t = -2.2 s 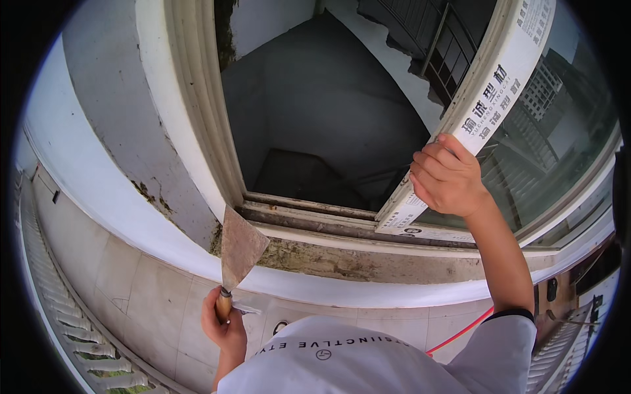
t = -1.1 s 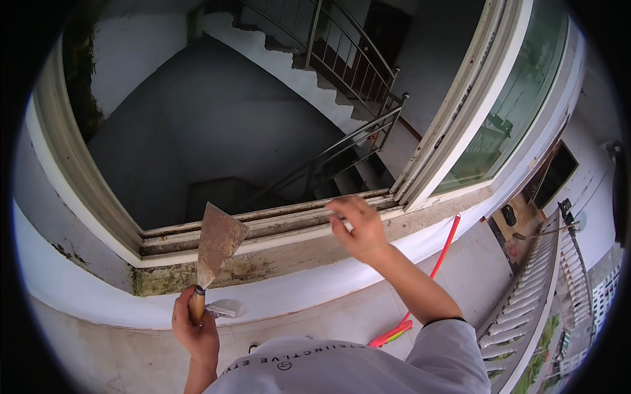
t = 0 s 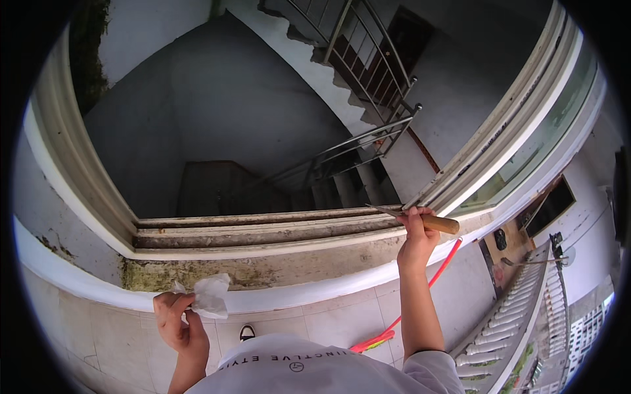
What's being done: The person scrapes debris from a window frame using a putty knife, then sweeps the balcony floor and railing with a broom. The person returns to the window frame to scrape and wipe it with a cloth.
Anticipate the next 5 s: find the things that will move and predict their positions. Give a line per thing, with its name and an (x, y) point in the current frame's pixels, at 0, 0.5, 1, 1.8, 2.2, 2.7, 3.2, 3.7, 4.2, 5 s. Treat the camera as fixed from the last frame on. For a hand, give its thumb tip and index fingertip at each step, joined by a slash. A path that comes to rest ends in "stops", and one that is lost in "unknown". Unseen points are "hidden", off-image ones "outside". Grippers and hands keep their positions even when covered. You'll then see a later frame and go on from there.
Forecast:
wooden-handled putty knife: (412, 218) (438, 208) (425, 203) (409, 187) (403, 188) (405, 189) (405, 188) (452, 250) (418, 200) (431, 183)
crumpled white cloth: (207, 295) (230, 283) (229, 284) (232, 287) (234, 288) (232, 285) (234, 285) stops
left hand: (190, 313)/(192, 301) (215, 287)/(221, 281) (214, 287)/(218, 279) (213, 288)/(220, 281) (217, 289)/(223, 282) (217, 286)/(222, 279) (216, 284)/(222, 278) (225, 289)/(233, 287) (218, 287)/(224, 281) (219, 286)/(224, 277)
right hand: (414, 211)/(414, 211) (437, 196)/(435, 199) (422, 195)/(419, 200) (405, 175)/(403, 180) (398, 175)/(398, 183) (400, 172)/(402, 182) (401, 169)/(404, 179) (457, 231)/(451, 242) (416, 187)/(413, 194) (441, 162)/(446, 167)

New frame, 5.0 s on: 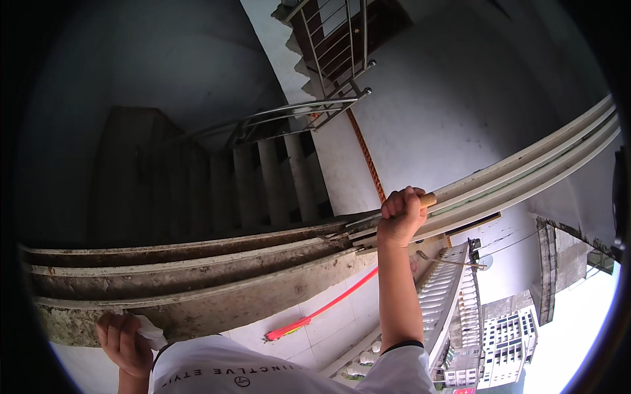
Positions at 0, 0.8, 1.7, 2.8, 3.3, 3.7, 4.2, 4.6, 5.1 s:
wooden-handled putty knife: (389, 210) (400, 219) (400, 219) (333, 343) (350, 326) (344, 315) (341, 295) (319, 293) (227, 353)
crumpled white cloth: (150, 333) (153, 338) (148, 328) (210, 340) (297, 359) (306, 347) (326, 339) (312, 333) hidden
red broom with red and green bristles: (330, 303) (330, 303) (330, 303) (330, 303) (330, 303) (330, 303) (330, 303) (341, 322) (310, 360)
left hand: (129, 332)/(131, 322) (130, 341)/(130, 328) (132, 328)/(133, 319) (197, 341)/(209, 332) (316, 349)/(317, 318) (326, 320)/(320, 310) (333, 323)/(333, 311) (317, 318)/(320, 309) (201, 363)/(197, 353)
right hand: (408, 189)/(412, 195) (407, 199)/(417, 209) (413, 205)/(412, 213) (314, 322)/(330, 333) (301, 354)/(320, 344) (344, 362)/(353, 336) (351, 282)/(332, 278) (305, 301)/(305, 300) (258, 333)/(255, 334)

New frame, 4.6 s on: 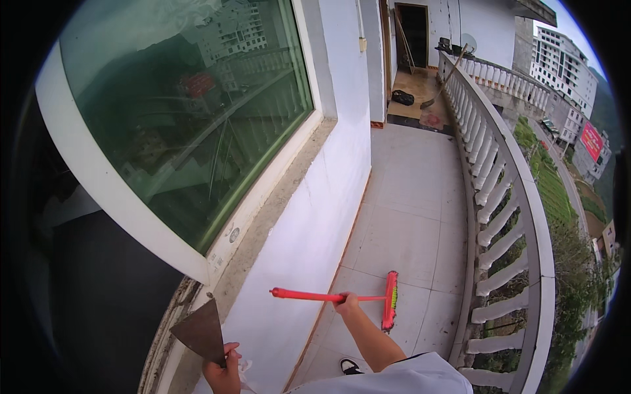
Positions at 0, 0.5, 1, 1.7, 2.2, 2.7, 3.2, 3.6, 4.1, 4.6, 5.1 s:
wooden-handled putty knife: (207, 340) outside outside outside outside outside outside outside outside outside outside
red broom with red and green bristles: (357, 298) (365, 340) (371, 364) (523, 354) (526, 325) outside outside outside outside outside outside
left hand: (236, 356)/(235, 346) outside outside outside outside outside outside outside outside outside outside
right hand: (343, 293)/(342, 293) (336, 354)/(336, 356) outside outside outside outside outside outside outside outside outside

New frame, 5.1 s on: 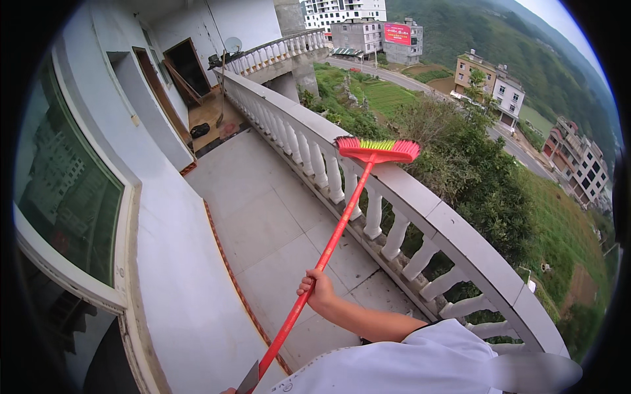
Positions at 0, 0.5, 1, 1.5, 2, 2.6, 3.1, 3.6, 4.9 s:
wooden-handled putty knife: (248, 380) (237, 341) (245, 362) (247, 371) (252, 371) (275, 370) (284, 364) hidden (278, 377)
red broom with red and green bristles: (337, 231) (357, 183) (350, 191) (350, 214) (355, 222) (357, 234) (358, 233) (332, 203) (316, 237)
left hand: (245, 390)/outside (233, 353)/(230, 354) (242, 373)/(238, 375) (246, 380)/(240, 381) (249, 379)/(247, 384) (266, 385)/(264, 386) (273, 382)/(272, 382) (279, 378)/(277, 378) (300, 387)/(296, 388)
right hand: (308, 267)/(314, 274) (316, 221)/(322, 231) (305, 252)/(311, 257) (308, 267)/(315, 272) (309, 275)/(316, 279) (315, 290)/(317, 292) (317, 305)/(321, 303) (307, 261)/(313, 268) (327, 285)/(332, 285)

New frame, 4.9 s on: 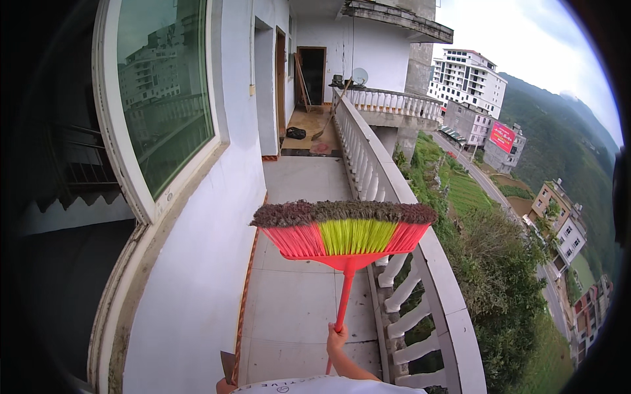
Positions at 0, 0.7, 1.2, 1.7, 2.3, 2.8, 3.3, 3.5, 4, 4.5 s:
wooden-handled putty knife: (229, 367) (238, 330) (304, 255) (334, 250) (370, 242) (391, 230) (417, 227) (427, 235) (458, 250) (480, 264)
crumpled white cloth: hidden (255, 365) (308, 298) (334, 290) (355, 279) (365, 249) (386, 252) (393, 254) (391, 268) (387, 260)
red broom with red and green bristles: (347, 281) (342, 265) (323, 216) (360, 227) (397, 218) (408, 206) (424, 225) (431, 233) (419, 237) (418, 247)
left hand: (240, 387)/(236, 385) (257, 356)/(256, 349) (312, 286)/(322, 276) (338, 282)/(348, 273) (362, 270)/(377, 254) (374, 247)/(385, 239) (383, 255)/(394, 251) (392, 257)/(397, 257) (389, 261)/(389, 263) (388, 255)/(395, 244)
right hand: (329, 324)/(333, 326) (316, 319)/(319, 324) (291, 306)/(293, 302) (327, 290)/(337, 277) (366, 268)/(359, 261) (380, 236)/(374, 238) (410, 233)/(406, 240) (418, 237)/(412, 244) (448, 253)/(445, 257) (470, 276)/(474, 275)

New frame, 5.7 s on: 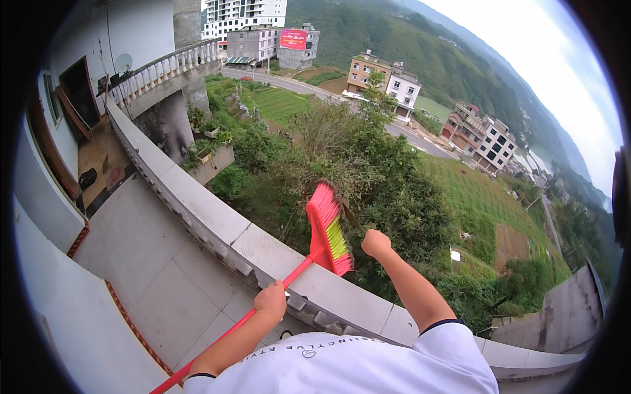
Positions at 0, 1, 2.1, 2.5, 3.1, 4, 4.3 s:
wooden-handled putty knife: (355, 223) (347, 164) (354, 194) (347, 226) (378, 258) (378, 242) (372, 250)
crumpled white cloth: (286, 295) (278, 297) (281, 309) (282, 311) (284, 315) stops
red broom with red and green bristles: (301, 268) (294, 270) (300, 265) (299, 263) (292, 261) stops
right hand: (365, 236)/(369, 235) (358, 193)/(361, 192) (353, 212)/(360, 209) (364, 245)/(366, 243) (389, 266)/(391, 265) (381, 256)/(384, 255) (372, 260)/(374, 257)

